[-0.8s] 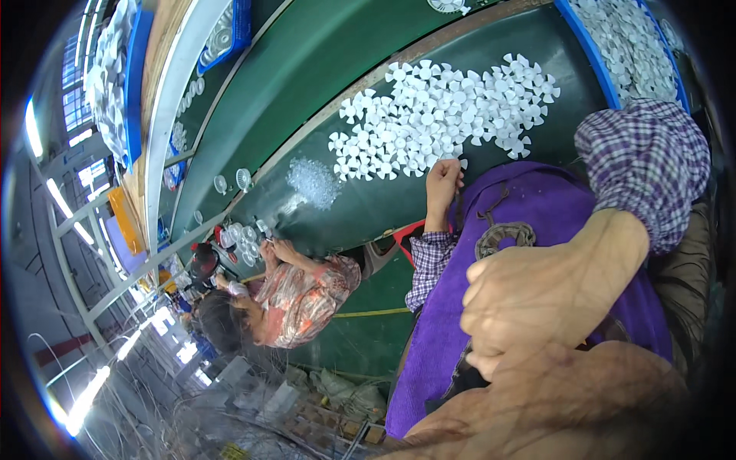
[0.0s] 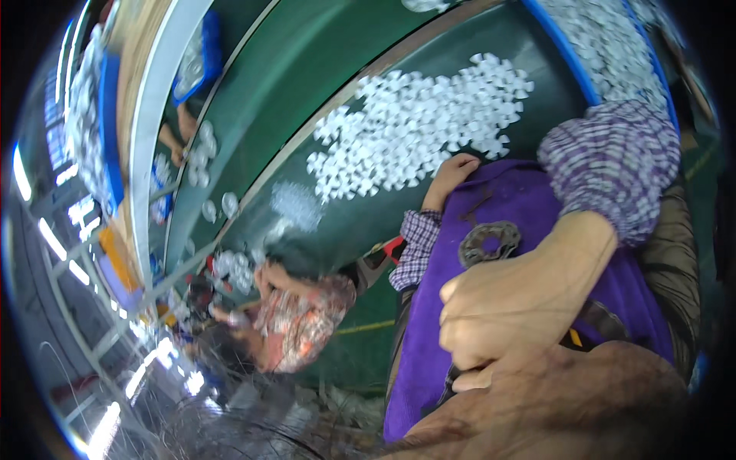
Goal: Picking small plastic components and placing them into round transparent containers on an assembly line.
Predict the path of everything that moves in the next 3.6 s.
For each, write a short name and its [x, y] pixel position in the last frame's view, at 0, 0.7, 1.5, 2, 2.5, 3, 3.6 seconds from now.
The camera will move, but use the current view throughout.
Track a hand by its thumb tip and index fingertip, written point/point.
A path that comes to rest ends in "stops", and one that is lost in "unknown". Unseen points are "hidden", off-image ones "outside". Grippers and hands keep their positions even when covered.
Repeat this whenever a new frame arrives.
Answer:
left hand: [474, 164]/[476, 165] [493, 156]/[490, 146] [460, 173]/[462, 181] [459, 166]/[463, 173] [450, 169]/[456, 174] [453, 169]/[462, 173] [445, 177]/[455, 181]
right hand: [490, 378]/[506, 346] [487, 366]/[512, 326] [534, 121]/[533, 124] [530, 120]/[534, 124] [529, 124]/[531, 125] [579, 108]/[580, 111] [614, 96]/[617, 89]

